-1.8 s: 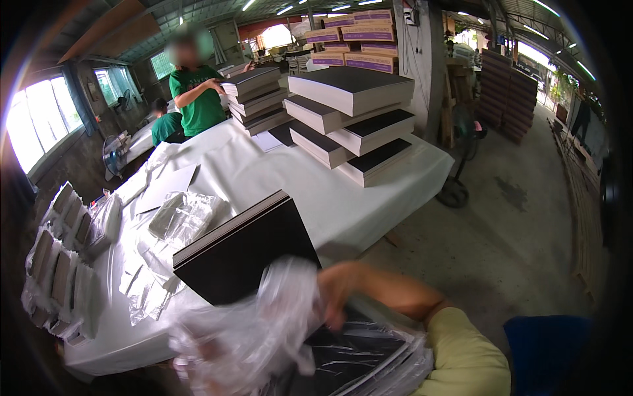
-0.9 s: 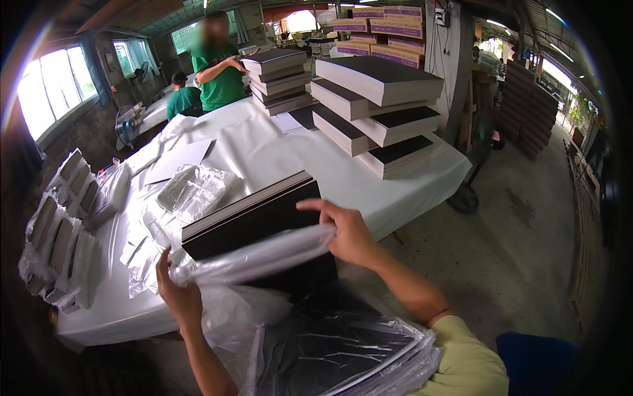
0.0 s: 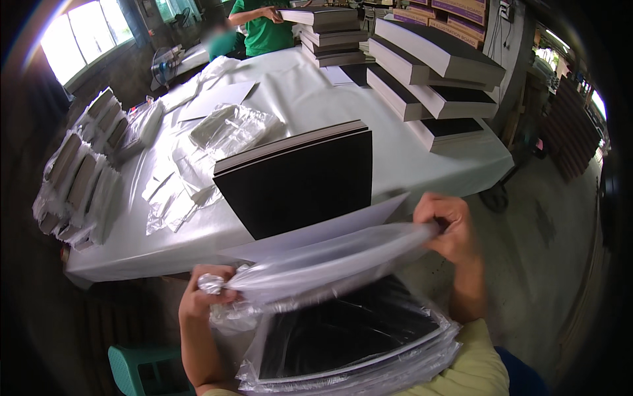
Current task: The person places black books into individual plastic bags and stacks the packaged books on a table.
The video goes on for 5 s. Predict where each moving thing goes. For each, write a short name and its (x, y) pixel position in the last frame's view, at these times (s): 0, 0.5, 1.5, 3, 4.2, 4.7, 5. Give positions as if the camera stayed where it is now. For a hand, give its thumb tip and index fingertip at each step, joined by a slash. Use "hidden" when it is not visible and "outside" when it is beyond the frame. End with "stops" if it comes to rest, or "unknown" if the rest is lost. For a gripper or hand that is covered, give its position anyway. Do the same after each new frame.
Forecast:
bunch of clear plastic bags: (226, 302) (262, 277) (251, 299) (257, 295) (280, 235) (277, 239) (240, 263)
black and white board: (331, 265) (339, 289) (350, 306) (347, 308) (348, 319) stops
clear plastic bag: (331, 267) (339, 292) (351, 309) (348, 312) (349, 323) stops
left hand: (230, 298)/(231, 283) (271, 276)/(274, 273) (284, 293)/(281, 282) (247, 265)/(248, 258) (277, 227)/(282, 220) (289, 219)/(283, 208) (216, 229)/(220, 237)
right hand: (410, 244)/(414, 227) (371, 250)/(371, 245) (375, 247)/(373, 239) (358, 263)/(355, 253) (307, 201)/(315, 184) (325, 187)/(334, 142) (345, 179)/(344, 140)

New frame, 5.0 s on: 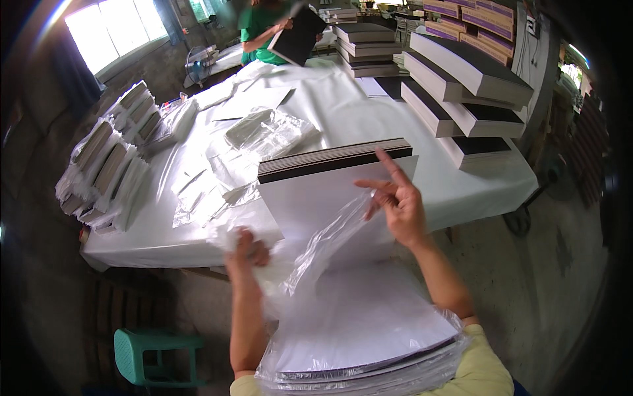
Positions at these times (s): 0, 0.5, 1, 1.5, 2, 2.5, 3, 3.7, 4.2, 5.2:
bunch of clear plastic bags: (267, 265) (328, 230) (338, 241) (226, 287) (205, 278) (201, 272) (273, 225) (279, 289) (284, 269) (250, 272)
black and white board: (336, 210) (336, 210) (336, 210) (336, 210) (336, 210) (336, 210) (338, 207) (353, 263) (357, 286) (364, 328)
clear plastic bag: hidden hidden hidden (384, 249) (288, 296) (302, 272) (344, 185) (351, 265) (357, 288) (364, 333)
left hand: (244, 230)/(248, 238) (370, 233)/(348, 191) (337, 217)/(337, 208) (305, 291)/(294, 259) (289, 266)/(281, 246) (283, 271)/(277, 251) (252, 205)/(245, 178) (291, 270)/(296, 257) (298, 307)/(298, 297) (204, 230)/(222, 197)
right hand: (377, 190)/(378, 152) (366, 212)/(365, 202) (374, 205)/(374, 226) (456, 155)/(443, 166) (387, 309)/(352, 308) (391, 296)/(345, 261) (413, 171)/(410, 144) (431, 237)/(418, 221) (396, 267)/(396, 257) (320, 280)/(306, 239)

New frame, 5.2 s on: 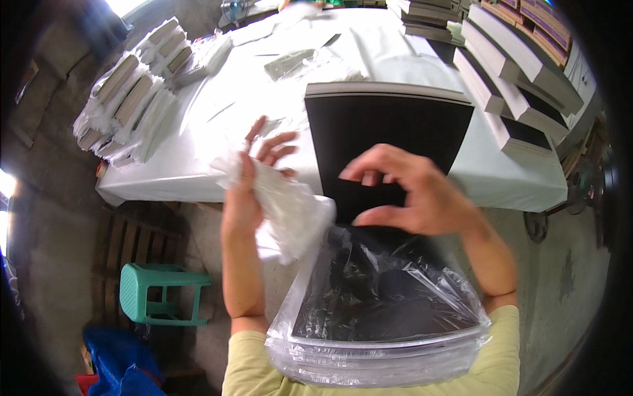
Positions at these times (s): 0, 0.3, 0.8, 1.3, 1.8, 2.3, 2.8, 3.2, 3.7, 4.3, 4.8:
bunch of clear plastic bags: (282, 206) (343, 202) (351, 194) (361, 189) (268, 201) (375, 187) (369, 185) (370, 238) (295, 239) (299, 245) (304, 205)
clear plastic bag: hidden hidden hidden hidden hidden hidden hidden (421, 175) (329, 208) (435, 208) (389, 174)
left hand: (239, 150)/(262, 120) (335, 182)/(342, 157) (341, 164)/(343, 155) (356, 157)/(358, 144) (194, 161)/(189, 169) (388, 166)/(385, 146) (374, 148)/(373, 149) (368, 229)/(369, 158) (336, 242)/(337, 182) (314, 232)/(314, 188) (294, 183)/(289, 151)
right hand: (363, 225)/(356, 176) (345, 189)/(349, 171) (385, 139)/(386, 133) (412, 127)/(405, 122) (432, 131)/(438, 123) (410, 140)/(411, 148) (399, 147)/(396, 163) (457, 111)/(449, 124) (404, 228)/(387, 213) (520, 155)/(465, 115) (460, 189)/(457, 146)

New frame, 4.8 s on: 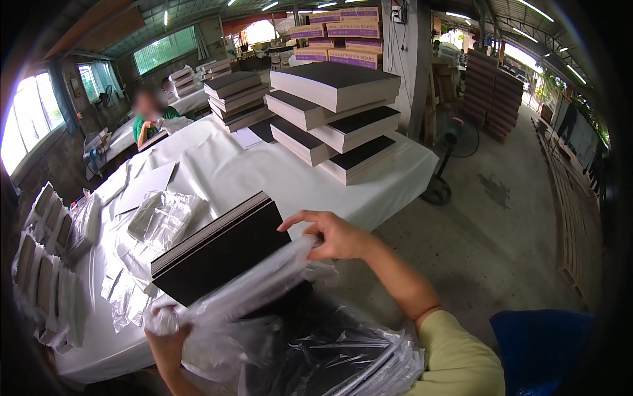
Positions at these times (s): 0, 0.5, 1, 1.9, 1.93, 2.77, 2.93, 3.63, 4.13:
bunch of clear plastic bags: (208, 342) (201, 350) (206, 371) (243, 371) (245, 370) (158, 361) (190, 346) (218, 320) (217, 327)
black and white board: (232, 259) (243, 287) (257, 319) (287, 309) (291, 308) (325, 349) stops
clear plastic bag: (247, 287) (249, 294) (263, 324) (289, 310) (293, 308) (329, 352) stops
left hand: (189, 329)/(172, 306) (184, 330)/(162, 318) (188, 354)/(178, 347) (235, 339)/(238, 336) (240, 340)/(242, 337) (148, 340)/(143, 297) (171, 333)/(170, 295) (231, 310)/(214, 298) (227, 311)/(214, 290)
right hand: (309, 261)/(284, 232) (304, 239)/(293, 222) (330, 260)/(322, 250) (327, 278)/(321, 278) (325, 280)/(321, 280) (235, 343)/(203, 310) (209, 348)/(192, 321) (220, 303)/(212, 278) (240, 307)/(231, 271)

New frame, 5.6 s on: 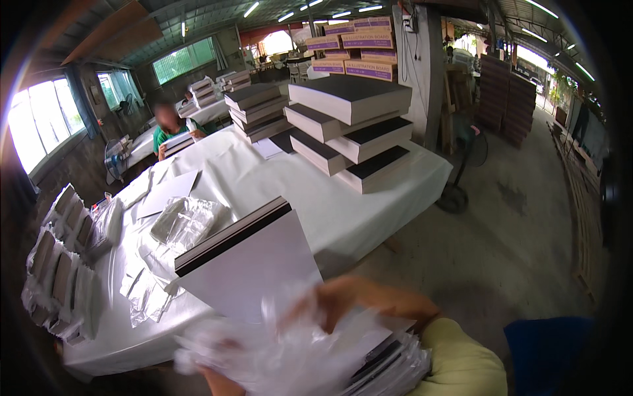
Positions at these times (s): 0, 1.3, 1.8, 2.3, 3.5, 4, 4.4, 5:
bunch of clear plastic bags: (223, 351) (213, 315) (207, 316) (217, 326) (220, 331) (245, 350) (246, 359) (231, 326)
black and white board: (255, 269) (255, 269) (257, 273) (261, 286) (281, 303) (330, 347) (334, 348) (292, 357)
clear plastic bag: (287, 346) (264, 291) (244, 267) (258, 289) (281, 305) (331, 351) (336, 351) (294, 360)
left hand: (198, 335)/(206, 311) (214, 318)/(211, 307) (190, 292)/(177, 282) (204, 310)/(189, 300) (231, 320)/(235, 314) (256, 341)/(257, 337) (229, 349)/(225, 349) (212, 307)/(218, 264)
right hand: (322, 328)/(301, 313) (331, 286)/(297, 259) (310, 227)/(295, 200) (322, 243)/(310, 222) (336, 274)/(329, 266) (331, 297)/(330, 287) (336, 296)/(340, 282) (241, 310)/(238, 295)

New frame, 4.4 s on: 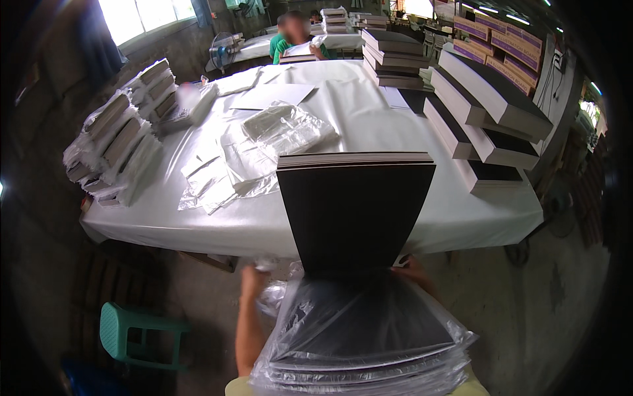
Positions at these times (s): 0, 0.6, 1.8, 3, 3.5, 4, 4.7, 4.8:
bunch of clear plastic bags: (271, 289) (306, 265) (292, 261) (317, 290) (264, 291) (294, 301) (291, 261) (296, 252)
clear plastic bag: hidden hidden (364, 234) (382, 253) (315, 262) (403, 278) (349, 219) (344, 201)
left hand: (261, 271)/(257, 270) (308, 240)/(322, 191) (237, 224)/(243, 231) (342, 297)/(348, 285) (239, 281)/(263, 248) (275, 332)/(303, 316) (273, 223)/(266, 200) (269, 206)/(262, 179)
right hand: (387, 271)/(396, 260) (324, 252)/(330, 234) (398, 191)/(403, 159) (416, 195)/(412, 216) (448, 265)/(416, 249) (485, 259)/(448, 221) (418, 205)/(425, 186) (420, 185)/(432, 166)

